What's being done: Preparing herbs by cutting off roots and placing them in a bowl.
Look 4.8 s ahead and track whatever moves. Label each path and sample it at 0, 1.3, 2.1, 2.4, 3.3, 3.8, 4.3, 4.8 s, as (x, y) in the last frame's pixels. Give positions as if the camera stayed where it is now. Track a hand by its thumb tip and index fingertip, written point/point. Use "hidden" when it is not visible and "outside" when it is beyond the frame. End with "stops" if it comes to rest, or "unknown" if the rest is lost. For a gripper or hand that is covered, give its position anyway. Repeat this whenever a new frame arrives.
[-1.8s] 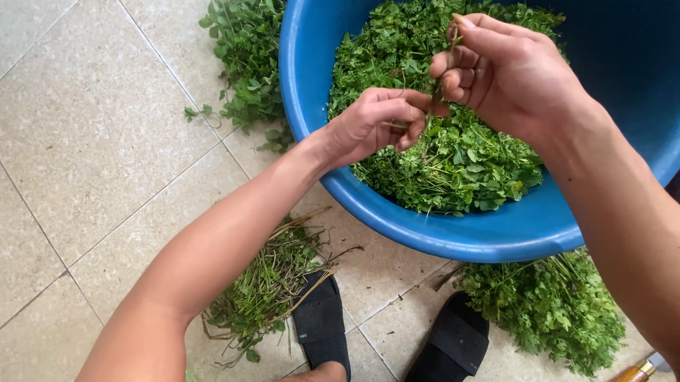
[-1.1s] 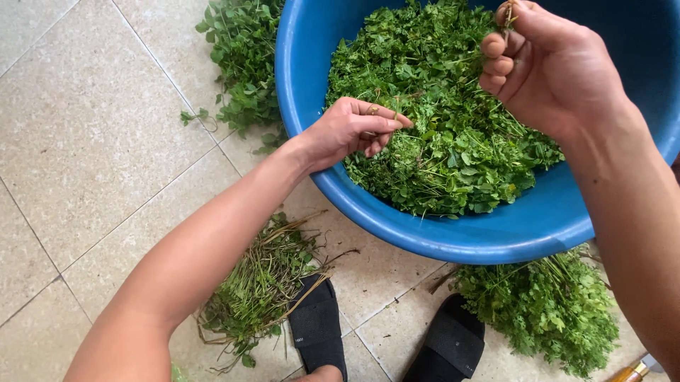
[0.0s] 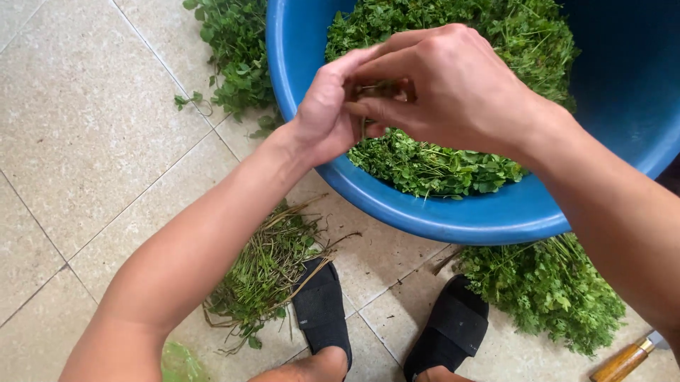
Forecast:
bunch of wilted herb stems and scraps: (370, 95) (385, 116) (378, 108) (378, 108) (383, 119) (380, 130) (381, 129) (376, 125)
left hand: (364, 42)/(397, 80) (397, 59)/(402, 107) (386, 69)/(391, 108) (387, 71)/(391, 109) (392, 85)/(394, 119) (393, 80)/(372, 121) (394, 80)/(377, 118) (400, 87)/(389, 113)
right hand: (364, 104)/(362, 82) (391, 110)/(399, 104) (440, 137)/(437, 132) (441, 131)/(433, 123) (390, 123)/(392, 110) (544, 57)/(559, 63) (539, 51)/(532, 52) (516, 58)/(511, 54)

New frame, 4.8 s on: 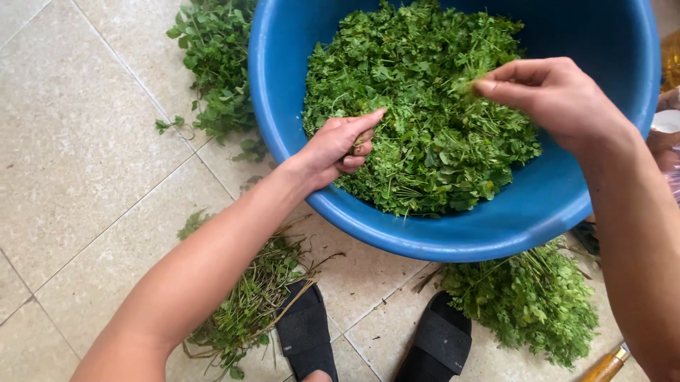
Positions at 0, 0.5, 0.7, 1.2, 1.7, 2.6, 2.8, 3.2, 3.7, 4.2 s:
bunch of wilted herb stems and scraps: (357, 146) (364, 140) (374, 142) (394, 132) (379, 142) (378, 137) (378, 137) (382, 135) (378, 133) (377, 132)
left hand: (379, 111)/(370, 135) (389, 108)/(406, 126) (403, 112)/(419, 97) (409, 88)/(421, 125) (397, 97)/(385, 132) (388, 95)/(389, 129) (388, 95)/(390, 130) (392, 98)/(406, 126) (400, 99)/(414, 112) (387, 94)/(407, 105)
right hand: (484, 88)/(480, 83) (459, 95)/(458, 113) (458, 86)/(452, 107) (424, 113)/(422, 103) (466, 124)/(467, 109) (451, 120)/(449, 112) (430, 97)/(435, 88) (429, 90)/(436, 94) (417, 102)/(411, 107) (422, 96)/(412, 99)

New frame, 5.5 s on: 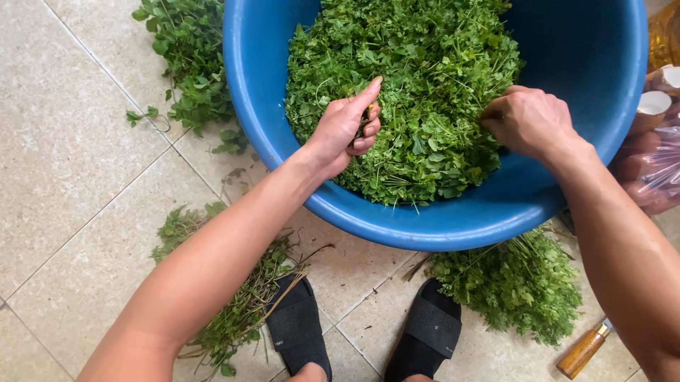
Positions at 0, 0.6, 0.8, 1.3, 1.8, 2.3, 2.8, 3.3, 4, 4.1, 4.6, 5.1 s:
left hand: (376, 80)/(369, 116) (377, 86)/(368, 120) (376, 86)/(368, 120) (383, 94)/(381, 126) (371, 91)/(351, 123) (328, 63)/(326, 108) (316, 61)/(322, 103) (316, 64)/(321, 104) (310, 62)/(319, 101) (309, 60)/(318, 100) (303, 59)/(314, 97) (316, 58)/(325, 96)
right hand: (486, 126)/(483, 117) (506, 91)/(501, 80) (513, 89)/(502, 79) (460, 100)/(443, 88) (416, 103)/(416, 57) (449, 28)/(451, 32) (438, 120)/(438, 67) outside (442, 106)/(466, 64) (429, 110)/(425, 74) (478, 130)/(475, 122) (421, 145)/(421, 138)

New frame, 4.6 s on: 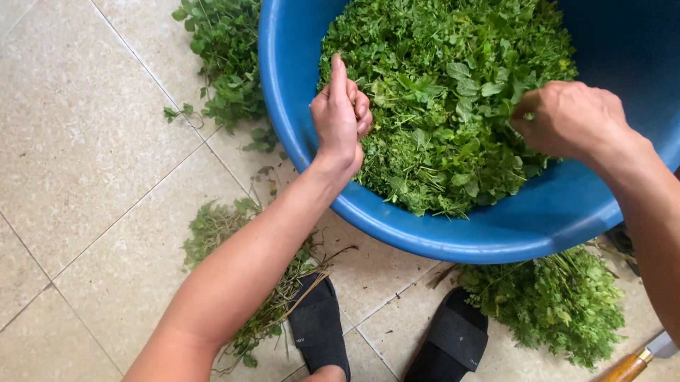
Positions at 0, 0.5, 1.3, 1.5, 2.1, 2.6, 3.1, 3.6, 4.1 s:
left hand: (337, 61)/(346, 100) (350, 60)/(357, 99) (395, 75)/(393, 109) (393, 75)/(393, 109) (394, 75)/(396, 110) (410, 82)/(406, 120) (396, 66)/(387, 107) (398, 69)/(391, 110) (398, 69)/(394, 108)
right hand: (518, 135)/(514, 126) (454, 149)/(453, 141) (458, 130)/(458, 121) (440, 147)/(437, 139) (445, 152)/(441, 143) (414, 124)/(430, 110) (430, 171)/(428, 163) (440, 165)/(436, 156) (421, 172)/(422, 162)

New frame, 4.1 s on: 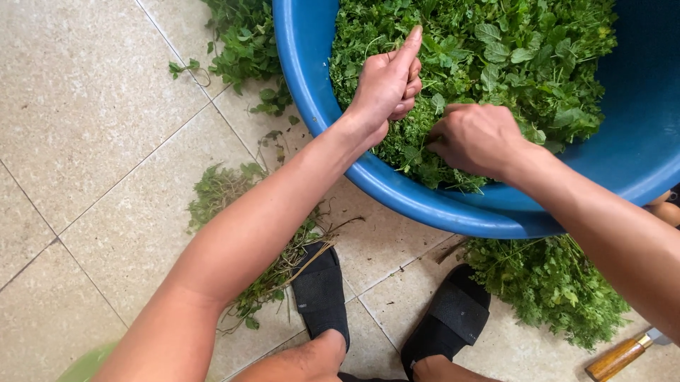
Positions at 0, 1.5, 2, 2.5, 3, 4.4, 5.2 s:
bunch of wilted herb stems and scraps: hidden (412, 87) (384, 47) (403, 65) hidden (412, 80) hidden
left hand: (418, 31)/(410, 76) (425, 38)/(419, 78) (377, 6)/(383, 50) (402, 25)/(405, 70) (438, 47)/(422, 84) (420, 26)/(420, 74) (380, 11)/(377, 61)
right hand: (434, 148)/(435, 138) (441, 71)/(438, 55) (399, 131)/(404, 119) (448, 101)/(442, 92) (457, 86)/(451, 80) (426, 70)/(424, 55) (462, 142)/(465, 134)

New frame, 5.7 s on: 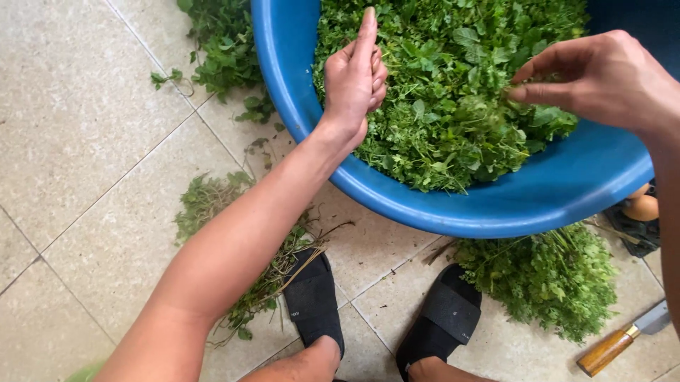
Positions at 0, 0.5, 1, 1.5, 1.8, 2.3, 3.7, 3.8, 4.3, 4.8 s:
yellowed herb sprig: hidden hidden hidden (461, 74) (463, 68) (457, 46) (395, 92) stops
thin pale herb stem: hidden hidden hidden hidden hidden hidden (479, 92) (471, 93) (471, 93) (446, 91)
left hand: (368, 20)/(363, 69) (373, 22)/(366, 70) (376, 24)/(367, 72) (387, 25)/(375, 75) (395, 32)/(388, 77) (401, 40)/(400, 84) (410, 44)/(400, 86) (409, 43)/(400, 86) (409, 43)/(401, 85) (412, 49)/(419, 88)
right hand: (522, 96)/(522, 77) (533, 116)/(529, 103) (478, 110)/(474, 97) (482, 76)/(466, 73) (480, 72)/(460, 69) (488, 44)/(462, 35) (523, 83)/(512, 76) (520, 86)/(503, 81) (526, 75)/(497, 76) (498, 52)/(478, 55)

